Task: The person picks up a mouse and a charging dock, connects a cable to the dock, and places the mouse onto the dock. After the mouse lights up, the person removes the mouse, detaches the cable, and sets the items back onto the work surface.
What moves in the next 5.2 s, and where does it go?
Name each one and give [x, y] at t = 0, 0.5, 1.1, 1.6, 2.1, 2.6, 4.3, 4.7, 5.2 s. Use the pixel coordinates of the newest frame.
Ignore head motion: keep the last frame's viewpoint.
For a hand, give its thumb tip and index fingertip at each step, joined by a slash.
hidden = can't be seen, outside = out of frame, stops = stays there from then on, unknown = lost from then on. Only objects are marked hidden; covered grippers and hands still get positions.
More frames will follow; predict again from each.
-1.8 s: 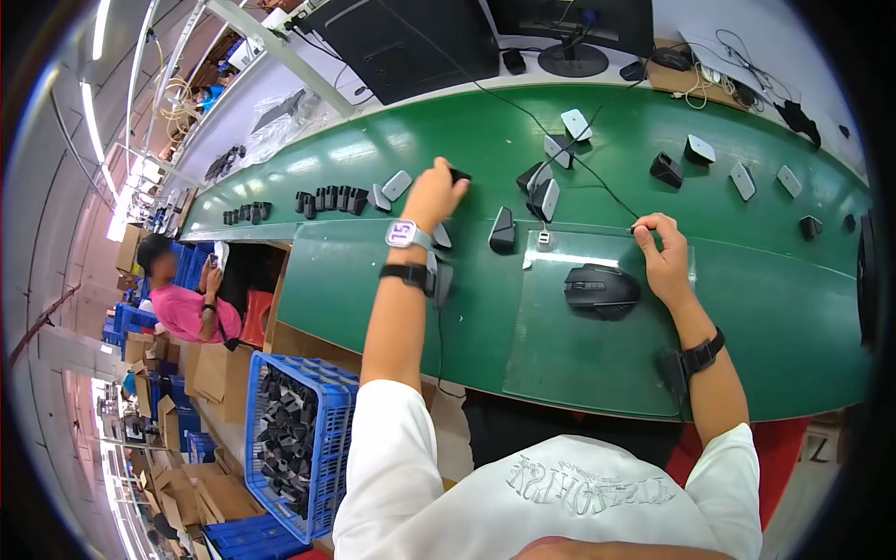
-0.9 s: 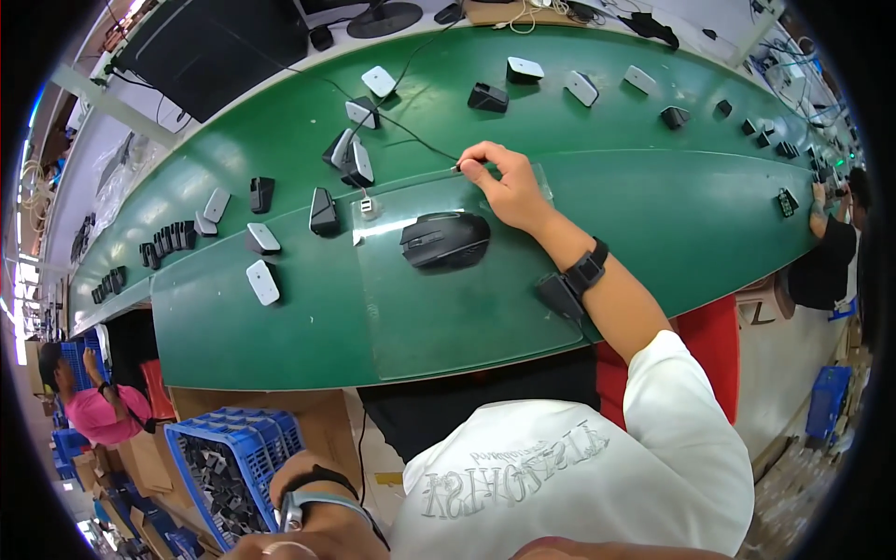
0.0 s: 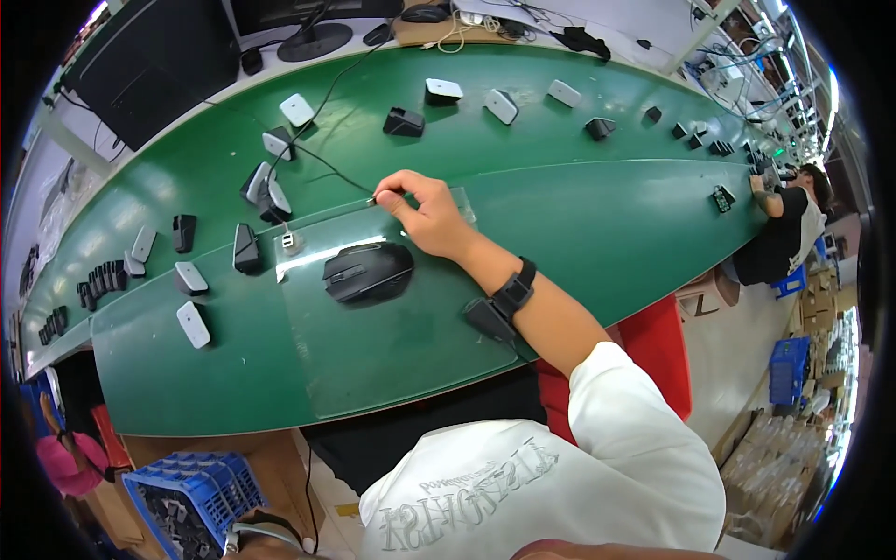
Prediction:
black charging cable: [333, 168] [323, 173] [335, 180] [331, 169] [354, 168] [335, 176] [335, 164] [340, 158] [350, 148]
black and white charging dock: [143, 244] [143, 244] [143, 244] [143, 244] [143, 244] [143, 244] [354, 199] [365, 208] [334, 194]
black and white charging dock: [133, 265] [133, 265] [133, 265] [133, 265] [133, 265] [133, 256] [242, 305] stops
right hand: [379, 196]/[381, 194] [370, 199]/[371, 197] [388, 197]/[388, 198] [389, 190]/[389, 190] [417, 189]/[417, 192] [400, 198]/[405, 201] [386, 194]/[389, 196] [391, 198]/[396, 198] [394, 267]/[381, 220]

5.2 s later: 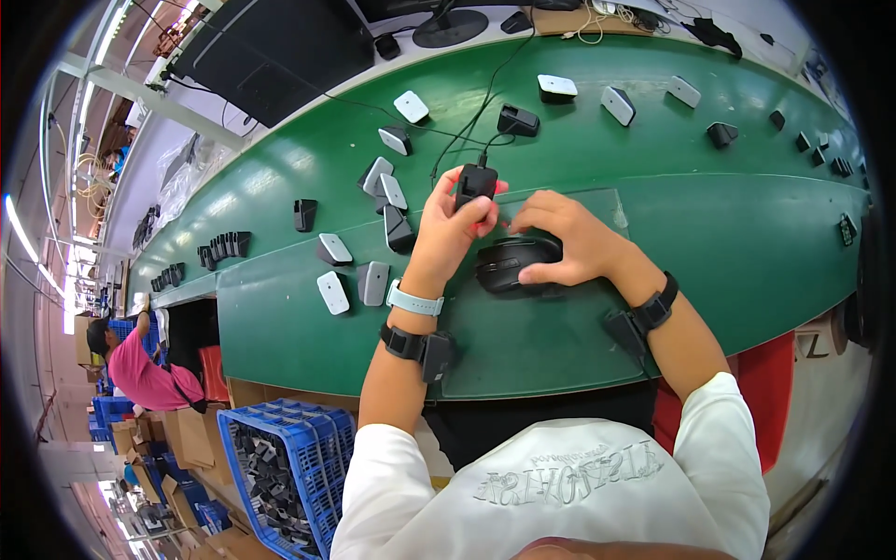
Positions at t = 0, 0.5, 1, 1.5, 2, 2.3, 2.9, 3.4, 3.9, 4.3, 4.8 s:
black wireless mouse: [515, 263] [544, 173] [531, 201] [533, 193] [543, 259] stops
black charging cable: [490, 141] [450, 154] [455, 156] [458, 150] [529, 147] [512, 146] [524, 189] [457, 178] [519, 149] [510, 155] [507, 149]
black and white charging dock: [476, 188] [494, 195] [512, 209] [504, 197] [501, 203] [508, 209] [444, 221] [307, 209] [249, 207] [260, 234] [265, 233]
black and white charging dock: [333, 249] [333, 249] [333, 249] [333, 249] [333, 249] [333, 249] [333, 249] [333, 249] [333, 249] [333, 249] [329, 191]
left hand: [486, 197]/[479, 172] [495, 201]/[483, 163] [510, 232]/[499, 182] [487, 208]/[478, 174] [515, 215]/[501, 192] [525, 224]/[511, 198] [455, 227]/[462, 176] [514, 237]/[525, 209] [271, 201]/[253, 198] [272, 229]/[260, 215] [338, 202]/[340, 195]
right hand: [530, 262]/[521, 215] [548, 194]/[548, 142] [531, 230]/[544, 163] [534, 237]/[537, 173] [544, 208]/[546, 177] [542, 205]/[539, 191] [571, 178]/[570, 183] [557, 211]/[546, 205] [582, 172]/[579, 171] [561, 184]/[561, 179] [557, 190]/[549, 177]

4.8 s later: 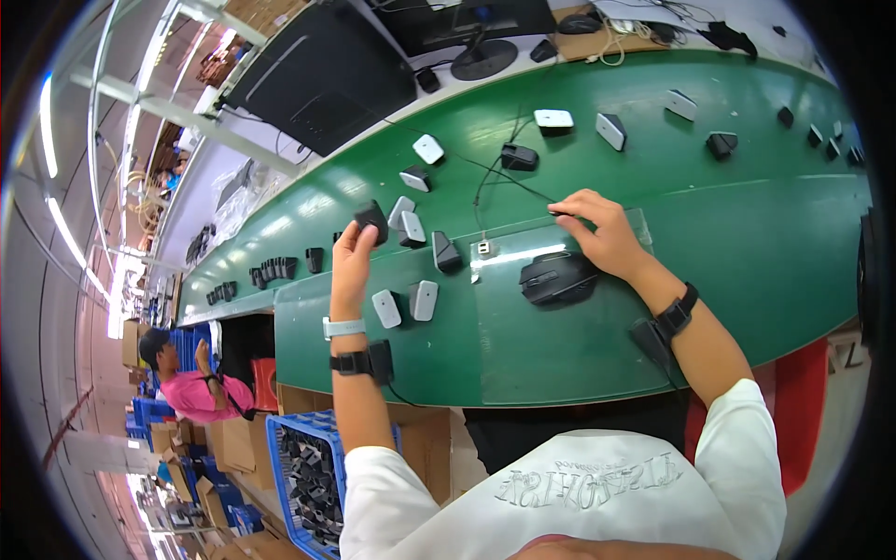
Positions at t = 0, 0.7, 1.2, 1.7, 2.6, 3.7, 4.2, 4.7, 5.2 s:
black wireless mouse: [559, 279] [559, 279] [559, 279] [561, 279] [555, 221] [577, 271] stops
black charging cable: [518, 183] [512, 189] [518, 188] [539, 178] [488, 201] [542, 177] [547, 180] stops
black and white charging dock: [370, 223] [524, 217] [531, 223] [508, 218] [526, 240] [540, 236] stops
left hand: [378, 231]/[380, 225] [518, 223]/[511, 195] [536, 235]/[516, 209] [486, 213]/[496, 205] [556, 256]/[536, 212] [554, 246]/[544, 224] stops
right hand: [564, 217]/[557, 206] [560, 223]/[556, 215] [561, 221]/[557, 216] [580, 299]/[549, 254] [556, 253]/[564, 185] [574, 228]/[569, 210] stops

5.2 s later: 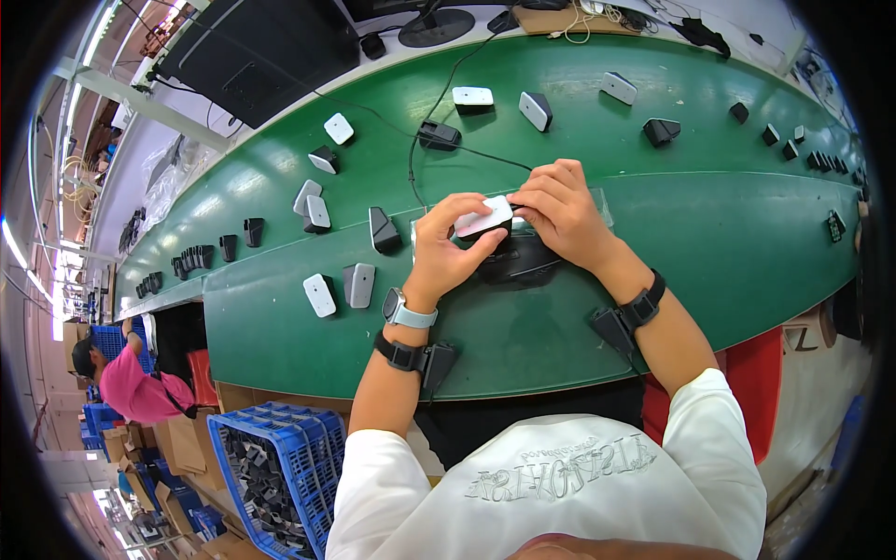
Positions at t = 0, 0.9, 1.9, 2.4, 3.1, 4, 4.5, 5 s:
black charging cable: [494, 158] [496, 157] [464, 170] [493, 156] [514, 154] [503, 158] [515, 144] [508, 151]
black and white charging dock: [482, 218] [484, 221] [509, 211] [262, 222] hidden [272, 223] stops
black and white charging dock: [316, 214] [316, 214] [316, 214] [316, 214] [318, 155] [484, 194] [481, 206] [482, 205]
left hand: [498, 234]/[487, 209] [499, 233]/[487, 209] [501, 236]/[501, 193] [274, 216]/[253, 222] [308, 153]/[299, 141] [478, 204]/[474, 179] [489, 223]/[477, 184] [488, 216]/[478, 187]
right hand: [518, 212]/[518, 200] [518, 213]/[517, 200] [530, 196]/[534, 194] [546, 171]/[548, 173] [545, 189]/[547, 186] [523, 199]/[526, 196] [523, 216]/[526, 202] [524, 212]/[528, 201]

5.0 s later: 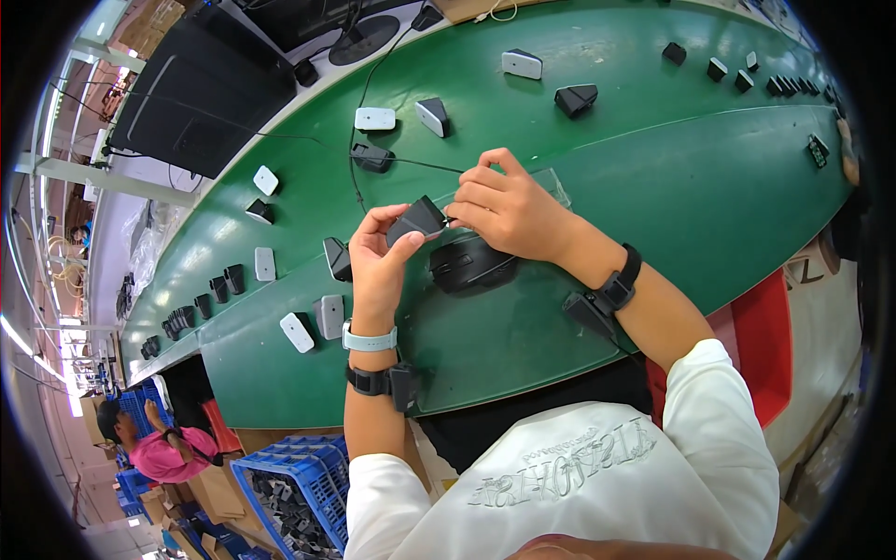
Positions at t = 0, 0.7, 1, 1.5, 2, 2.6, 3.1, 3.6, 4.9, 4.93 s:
black wireless mouse: [472, 263] [472, 263] [472, 263] [472, 263] [481, 190] [461, 186] [448, 220] [449, 216] [493, 248] [493, 248]
black charging cable: [424, 164] [427, 162] [428, 159] [438, 158] [386, 156] [359, 190] [357, 215] [351, 225] [451, 149] [446, 157]
black and white charging dock: [416, 223] [412, 219] [416, 218] [401, 217] [401, 209] [426, 212] [416, 246] [415, 244] [445, 226] [439, 227]
left hand: [420, 235]/[407, 207] [414, 230]/[402, 204] [419, 226]/[406, 204] [409, 233]/[388, 184] [383, 209]/[393, 178] [445, 234]/[407, 191] [446, 255]/[423, 208] [436, 251]/[428, 213] [481, 233]/[456, 194] [472, 234]/[455, 195]
right hand: [457, 223]/[456, 212] [458, 220]/[455, 212] [459, 221]/[456, 213] [458, 227]/[456, 184] [485, 192]/[459, 158] [464, 219]/[460, 143] [464, 254]/[450, 181] [454, 266]/[454, 181] [483, 196]/[475, 188] [482, 199]/[476, 190]

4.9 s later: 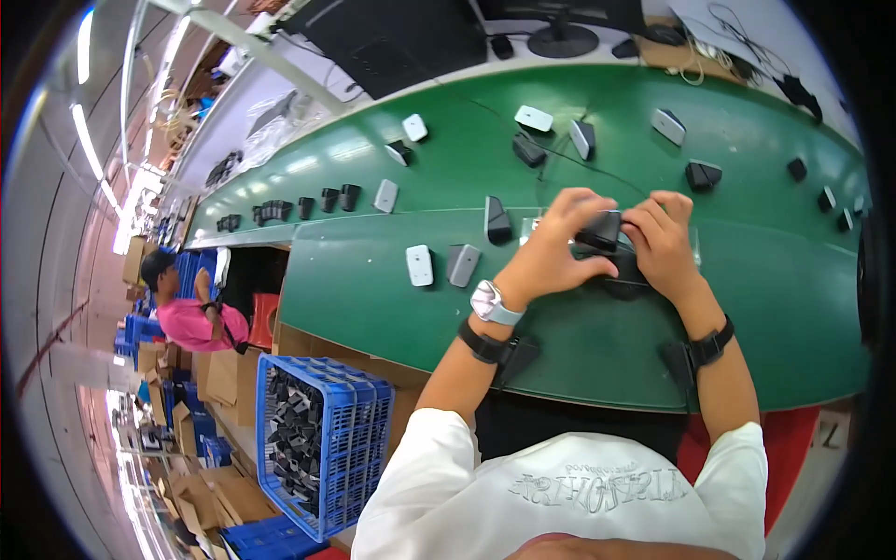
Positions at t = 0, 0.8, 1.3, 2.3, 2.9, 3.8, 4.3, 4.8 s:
black wireless mouse: [624, 273] [624, 273] [624, 273] [624, 273] [611, 264] [618, 217] [636, 221] [621, 275]
black charging cable: [610, 175] [616, 152] [626, 160] [614, 177] [597, 148] [541, 188] [579, 157] [636, 162]
black and white charging dock: [598, 230] [439, 197] [370, 189] stops
black and white charging dock: [386, 196] [386, 196] [463, 155] [586, 225] [562, 199] [582, 232] [581, 202] [593, 217]
left hand: [609, 250]/[611, 210] [375, 170]/[350, 174] [459, 152]/[456, 136] [599, 250]/[596, 210] [578, 204]/[565, 179] [601, 250]/[600, 212] [591, 220]/[584, 187] [606, 234]/[594, 205]
right hand: [625, 225]/[625, 214] [643, 209]/[644, 208] [634, 216]/[640, 209] [615, 233]/[614, 227] [618, 293]/[602, 235] [622, 248]/[644, 183] [632, 256]/[645, 196] [630, 249]/[634, 217]

